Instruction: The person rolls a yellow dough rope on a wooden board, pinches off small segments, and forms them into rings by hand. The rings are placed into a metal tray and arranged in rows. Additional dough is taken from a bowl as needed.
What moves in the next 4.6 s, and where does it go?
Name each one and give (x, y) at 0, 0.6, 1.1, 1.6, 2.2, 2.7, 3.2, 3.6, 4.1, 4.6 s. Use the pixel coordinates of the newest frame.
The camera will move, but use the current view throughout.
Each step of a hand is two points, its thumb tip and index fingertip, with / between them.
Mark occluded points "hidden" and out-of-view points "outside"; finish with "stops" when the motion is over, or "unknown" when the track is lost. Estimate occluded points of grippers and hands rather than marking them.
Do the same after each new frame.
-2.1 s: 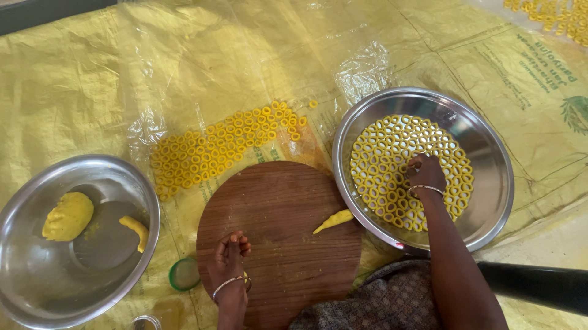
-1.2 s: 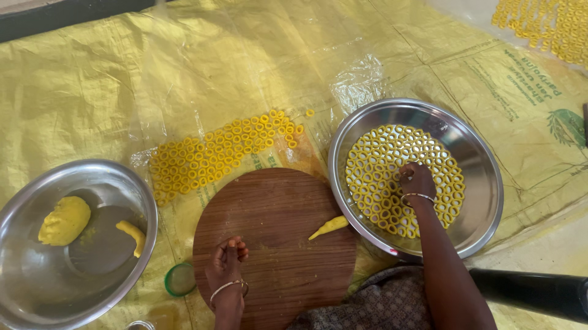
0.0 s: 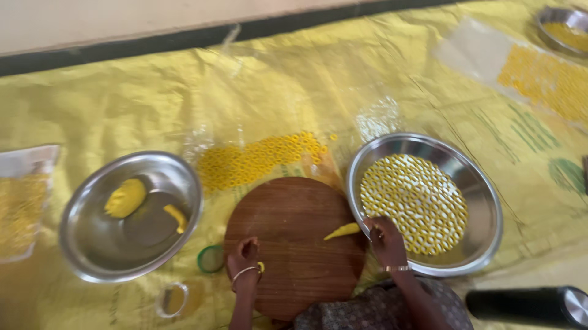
single yellow dough ring: (261, 268) hidden hidden (283, 268) (305, 271) (306, 268) (311, 260) (310, 256) (308, 253) (308, 252)
left hand: (256, 241)/(255, 240) (264, 263)/(261, 252) (263, 266)/(261, 255) (283, 263)/(278, 254) (304, 266)/(300, 256) (304, 267)/(301, 255) (305, 260)/(303, 250) (306, 258)/(306, 254) (304, 254)/(304, 250) (304, 251)/(304, 249)
right hand: (373, 229)/(367, 221) (339, 259)/(334, 252) (338, 259)/(333, 251) (332, 258)/(329, 249) (311, 275)/(303, 267) (313, 269)/(305, 264) (315, 258)/(310, 256) (316, 256)/(310, 249) stops

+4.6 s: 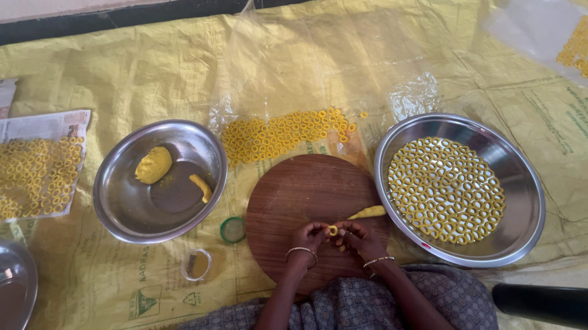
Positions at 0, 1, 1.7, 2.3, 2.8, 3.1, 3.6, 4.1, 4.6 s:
single yellow dough ring: (333, 230) (333, 234) (334, 233) (335, 235) (332, 228) (342, 229) (344, 232) (347, 234) (352, 235)
left hand: (328, 229)/(329, 227) (330, 232)/(327, 228) (331, 231)/(328, 227) (332, 231)/(327, 228) (310, 231)/(306, 223) (287, 256)/(255, 251) (283, 268)/(255, 248) (275, 256)/(254, 245) (287, 254)/(260, 242)
right hand: (342, 232)/(335, 227) (340, 231)/(334, 229) (340, 232)/(334, 229) (340, 232)/(335, 229) (341, 232)/(337, 224) (345, 232)/(342, 222) (346, 234)/(342, 225) (345, 233)/(341, 225) (354, 235)/(349, 227)

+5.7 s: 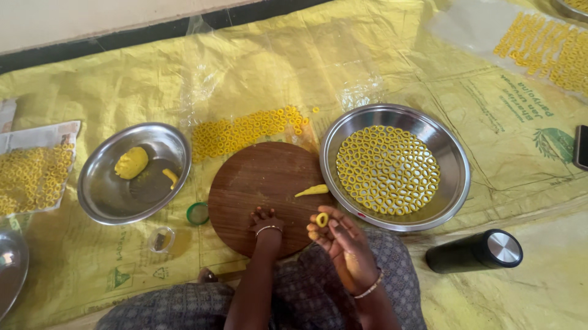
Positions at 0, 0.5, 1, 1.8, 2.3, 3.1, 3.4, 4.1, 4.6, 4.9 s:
steel bowl with yellow dough: (134, 173) (134, 173) (134, 173) (134, 173) (134, 173) (134, 173) (135, 176) (112, 176) stops
single yellow dough ring: (322, 219) (336, 215) (329, 212) (329, 204) (325, 194) (233, 177) (244, 176) (250, 181) stops
small clear jar: (162, 240) (162, 240) (162, 240) (162, 240) (162, 240) hidden hidden hidden hidden (98, 247)
left hand: (282, 219)/(271, 207) (287, 219)/(267, 206) (270, 216)/(257, 202) (265, 210)/(261, 201) (231, 217)/(234, 210) (188, 136)/(190, 130) (195, 189)/(200, 182) (122, 246)/(139, 208) (167, 255)/(166, 233) (116, 258)/(108, 230)
right hand: (335, 222)/(324, 209) (346, 224)/(335, 207) (340, 215)/(328, 209) (340, 210)/(332, 205) (336, 202)/(333, 196) (242, 182)/(245, 179) (252, 180)/(254, 177) (258, 183)/(259, 180) stops

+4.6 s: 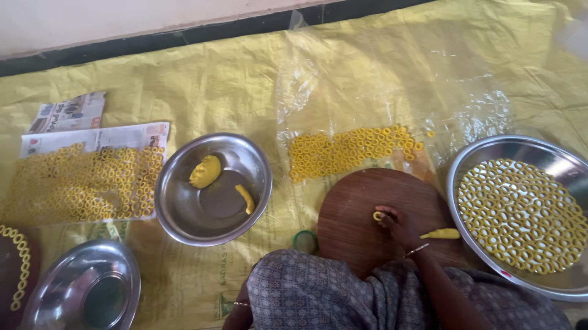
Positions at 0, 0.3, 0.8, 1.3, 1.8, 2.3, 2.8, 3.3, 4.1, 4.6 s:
small clear jar: hidden (222, 279) (203, 286) hidden hidden hidden hidden hidden hidden hidden
left hand: (283, 287)/(278, 260) (238, 290)/(229, 259) (224, 287)/(195, 254) (313, 178)/(299, 160) (306, 168)/(297, 160) (291, 171)/(292, 168) (296, 172)/(290, 161) (296, 170)/(289, 155) (300, 166)/(289, 164) (301, 167)/(288, 164)
right hand: (381, 214)/(377, 209) (379, 214)/(375, 208) (380, 213)/(376, 207) (382, 209)/(377, 210) (391, 186)/(383, 180) (341, 169)/(343, 167) (338, 169)/(335, 165) (328, 112)/(343, 97) (307, 107)/(313, 91) (308, 100)/(308, 83)

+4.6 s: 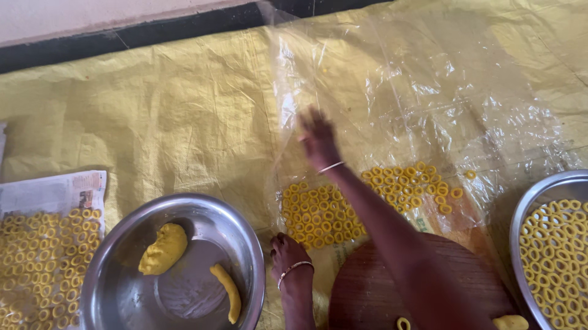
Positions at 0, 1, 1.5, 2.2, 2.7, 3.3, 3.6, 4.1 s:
steel tray of yellow dough rings: (562, 258) (562, 258) (562, 258) outside outside (578, 228) (584, 226) outside
left hand: (300, 244)/(281, 238) (309, 239)/(289, 226) (333, 256)/(320, 240) (380, 287)/(369, 264) (383, 274)/(372, 257) (381, 269)/(370, 257) (377, 269)/(366, 256) (378, 268)/(369, 250)
right hand: (302, 138)/(301, 115) (418, 220)/(409, 208) outside outside outside outside outside outside

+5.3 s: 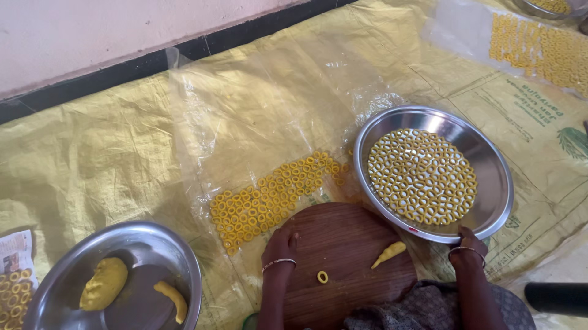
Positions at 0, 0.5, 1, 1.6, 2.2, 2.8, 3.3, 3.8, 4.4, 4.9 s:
steel tray of yellow dough rings: (433, 174) (326, 134) (164, 166) (140, 175) (134, 180) (122, 186) (58, 213) (52, 221) (78, 211) (85, 213)
small bunch of yellow dough rings: hidden hidden hidden (225, 159) (221, 161) (210, 163) (236, 160) (224, 188) hidden hidden
left hand: (294, 236)/(290, 229) (279, 217)/(270, 200) (196, 237)/(180, 232) (188, 239)/(174, 238) (187, 241)/(175, 240) (180, 244)/(171, 242) (157, 255)/(146, 257) (142, 263)/(142, 259) (155, 256)/(141, 255) (159, 258)/(143, 260)
right hand: (463, 221)/(465, 224) (389, 181)/(388, 181) (258, 146)/(262, 143) (232, 161)/(228, 160) (227, 166)/(223, 161) (213, 165)/(214, 161) (235, 158)/(240, 155) (224, 182)/(226, 176) (230, 189)/(237, 186) (235, 191)/(237, 189)

